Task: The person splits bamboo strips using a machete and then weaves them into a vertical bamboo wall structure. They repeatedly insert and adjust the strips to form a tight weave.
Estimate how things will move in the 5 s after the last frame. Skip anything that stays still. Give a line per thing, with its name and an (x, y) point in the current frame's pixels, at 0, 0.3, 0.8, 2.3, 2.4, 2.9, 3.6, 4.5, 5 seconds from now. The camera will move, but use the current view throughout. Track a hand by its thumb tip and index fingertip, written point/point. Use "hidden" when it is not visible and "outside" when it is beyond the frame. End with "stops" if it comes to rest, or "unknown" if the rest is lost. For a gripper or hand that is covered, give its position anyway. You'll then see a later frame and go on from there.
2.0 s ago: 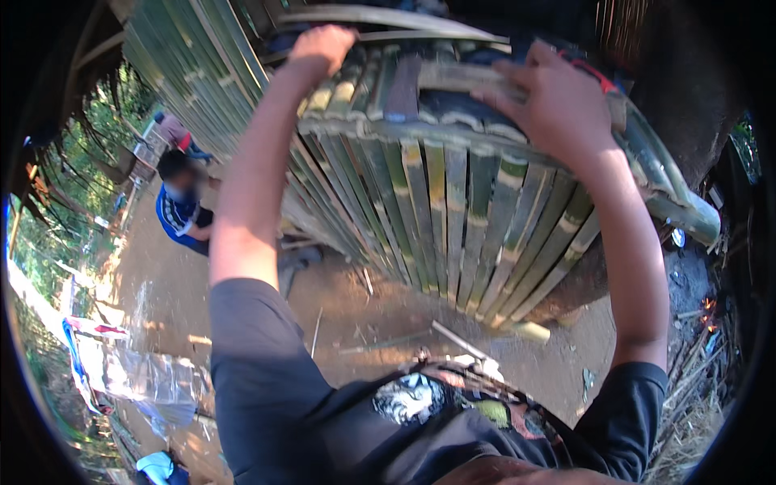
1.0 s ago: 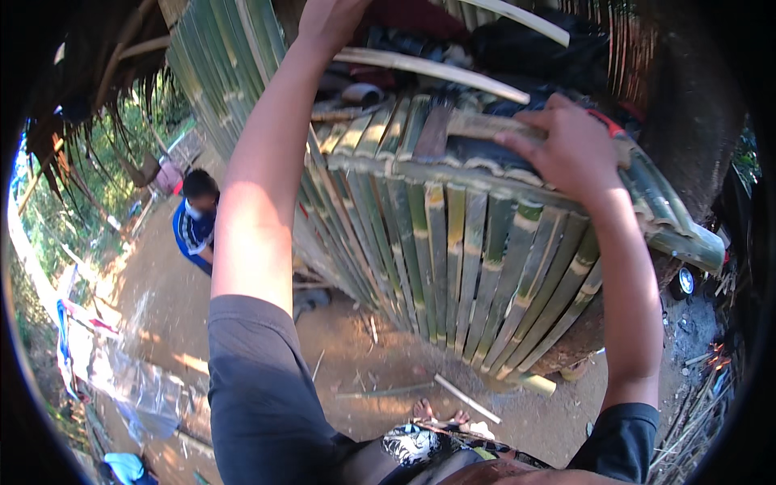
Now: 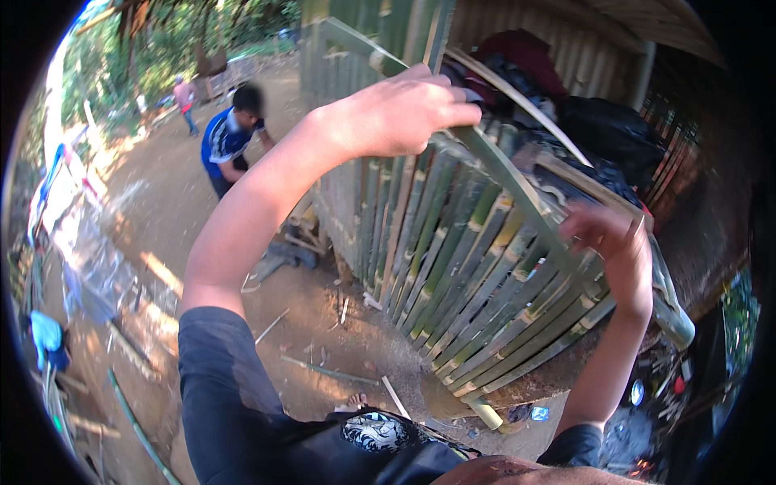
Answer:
flat split bamboo strip: (467, 133) (382, 217) (478, 120) (487, 42) (487, 43) (490, 10) (171, 290) (128, 297) (89, 284)
left hand: (426, 119)/(468, 117) (348, 213)/(373, 210) (345, 341)/(346, 338) (293, 357)/(297, 354) (294, 356)/(297, 355) (290, 357)/(292, 357) (179, 306)/(188, 304) (124, 306)/(130, 307) (66, 286)/(68, 283)
right hand: (629, 225)/(576, 211) (434, 314)/(429, 291) (429, 245)/(421, 247) (467, 85)/(471, 85) (466, 85)/(471, 86) (446, 94)/(454, 92) (205, 336)/(205, 328) (127, 282)/(120, 284) (111, 272)/(105, 271)

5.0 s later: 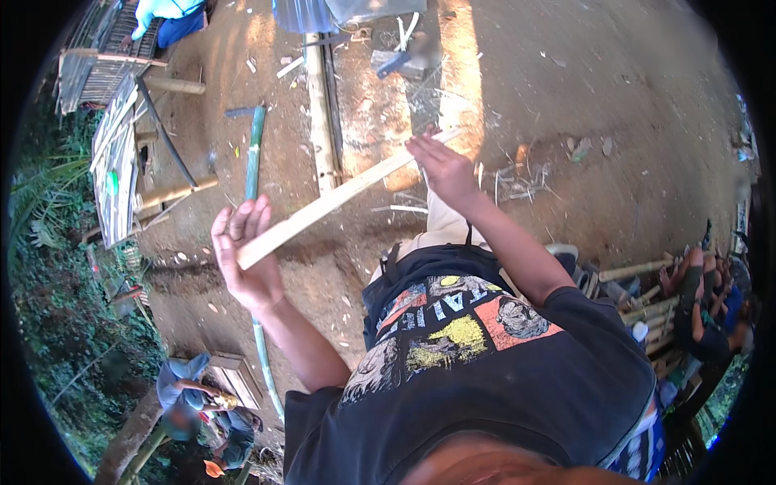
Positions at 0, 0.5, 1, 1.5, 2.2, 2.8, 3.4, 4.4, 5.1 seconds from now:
flat split bamboo strip: (337, 198) (358, 11) (366, 33) (376, 39) (382, 47) (381, 49) (379, 45) (386, 32) (389, 33)
machete with holes in blade: (395, 62) (395, 62) (399, 68) (415, 66) (381, 60) (389, 64) (388, 60) (402, 49) (407, 62)
left hand: (229, 239)/(238, 212) (314, 4)/(328, 12) (343, 15)/(348, 20) (354, 27)/(359, 35) (369, 45)/(372, 52) (376, 54)/(373, 53) (360, 36)/(366, 44) (371, 16)/(375, 25) (376, 17)/(375, 23)
right hand: (429, 161)/(412, 143) (415, 76)/(410, 68) (419, 63)/(414, 54) (423, 82)/(426, 81) (401, 70)/(406, 67) (401, 67)/(406, 67) (402, 66)/(407, 67) (411, 61)/(414, 63) (417, 73)/(419, 72)

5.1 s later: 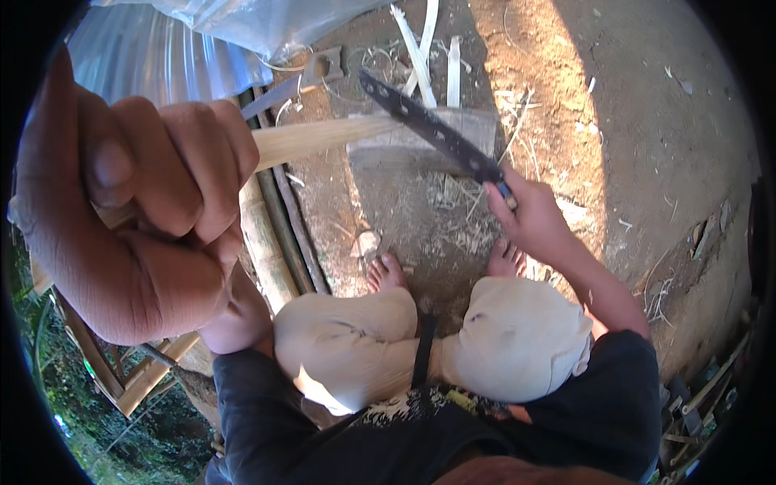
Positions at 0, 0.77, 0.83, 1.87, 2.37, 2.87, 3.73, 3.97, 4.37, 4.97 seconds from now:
flat split bamboo strip: (291, 142) (309, 116) (306, 110) (273, 156) (302, 150) (313, 132) (312, 122) (330, 110) (272, 149) (300, 163)
machete with holes in blade: (446, 139) (486, 127) (486, 114) (461, 119) (456, 139) (465, 138) (475, 148) (482, 139) (496, 143) (453, 154)
left hand: (42, 154)/(82, 195) (57, 89)/(86, 159) (60, 79)/(85, 145) (25, 213)/(67, 233) (48, 201)/(109, 237) (48, 198)/(84, 87) (56, 104)/(118, 90) (53, 110)/(121, 112) (51, 209)/(75, 214) (113, 141)/(117, 145)
right hand: (487, 194)/(492, 182) (497, 178)/(499, 171) (503, 173)/(504, 167) (499, 199)/(501, 191) (495, 191)/(496, 182) (491, 187)/(493, 177) (490, 189)/(494, 181) (488, 178)/(495, 174) (496, 182)/(499, 192) (520, 152)/(530, 138)

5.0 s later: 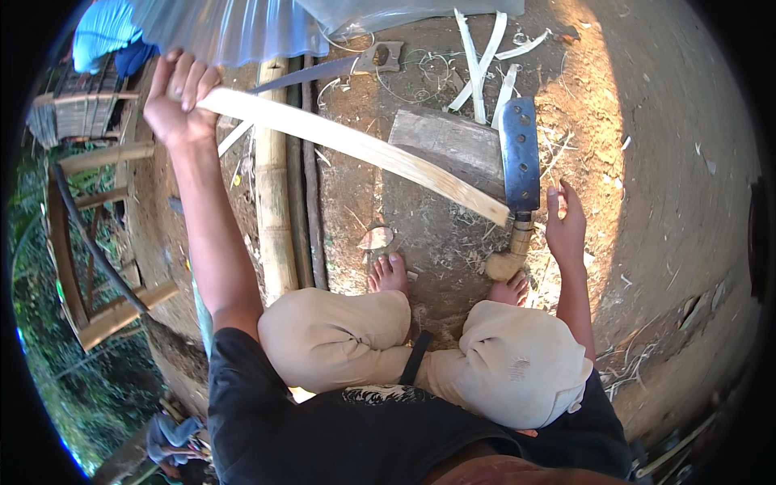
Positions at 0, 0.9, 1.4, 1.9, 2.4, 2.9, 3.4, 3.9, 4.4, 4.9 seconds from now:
flat split bamboo strip: (346, 141) (476, 100) (428, 105) (341, 53) (307, 22) (351, 143) (357, 178) (335, 196) (351, 202) (309, 155)
machete with holes in blade: (521, 172) (521, 172) (521, 172) (520, 186) (529, 170) (437, 190) (459, 162) (486, 162) (434, 213) (473, 110)
left hand: (162, 57)/(166, 61) (442, 206)/(420, 190) (363, 22)/(400, 47) unknown
right hand: (551, 189)/(561, 180) (463, 142)/(447, 155) (461, 168)/(444, 200) (497, 245)/(509, 237) (534, 234)/(540, 222) (486, 286)/(488, 235) (495, 245)/(501, 225) (499, 239)/(510, 223) (494, 254)/(495, 230) (508, 223)/(515, 196)

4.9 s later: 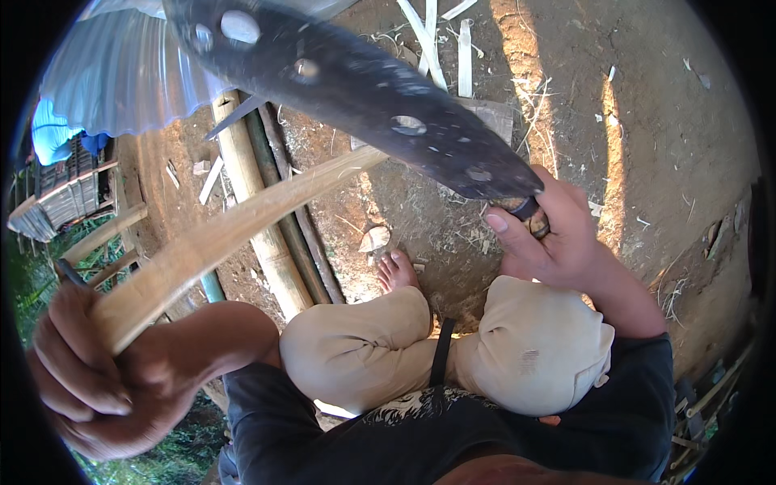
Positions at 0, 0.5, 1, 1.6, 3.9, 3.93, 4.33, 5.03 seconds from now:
flat split bamboo strip: (242, 221) (220, 231) (213, 263) (176, 272) (277, 267) (276, 252) (279, 275) (304, 238)
machete with holes in blade: (394, 115) (429, 102) (417, 127) (367, 122) (443, 146) (442, 147) (451, 143) (472, 146)
left hand: (105, 455)/(59, 371) (75, 432)/(45, 367) unknown
right hand: (486, 219)/(490, 184) (496, 228)/(502, 197) (484, 209)/(492, 181) (485, 212)/(490, 175) (491, 185)/(495, 167) (491, 182)/(497, 163) (500, 180)/(507, 168) (508, 189)/(517, 182)

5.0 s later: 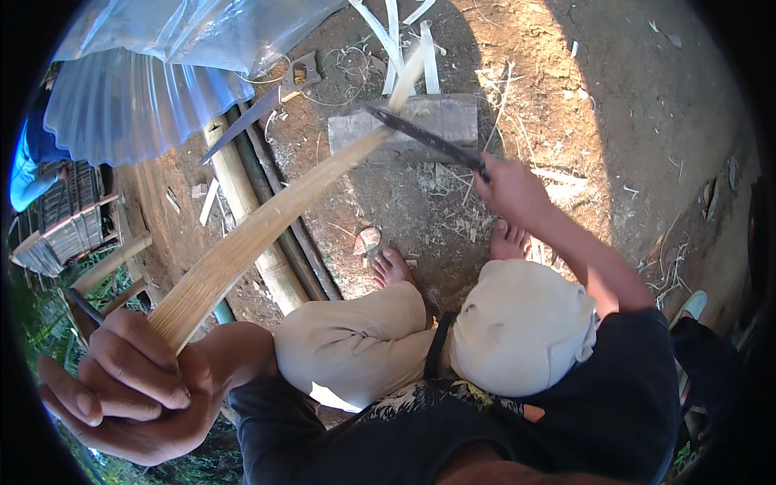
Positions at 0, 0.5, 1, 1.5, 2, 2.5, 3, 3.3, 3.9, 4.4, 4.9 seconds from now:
flat split bamboo strip: (261, 228) (250, 241) (161, 196) (151, 112) (209, 180) (290, 165) (304, 166) (286, 174) (305, 218) (305, 266) (244, 214)
machete with holes in blade: (436, 144) (441, 156) (391, 57) (239, 86) (286, 86) (305, 288) (307, 286) (291, 251) (308, 104) (312, 174) (292, 284)
right hand: (477, 179)/(486, 171) (482, 190)/(490, 180) (406, 142)/(421, 107) (260, 180)/(284, 146) (338, 210)/(338, 189) (406, 257)/(335, 211) (398, 241)/(377, 222) (393, 220)/(369, 204) (395, 101)/(393, 83) (381, 122)/(386, 112) (369, 245)/(342, 229)

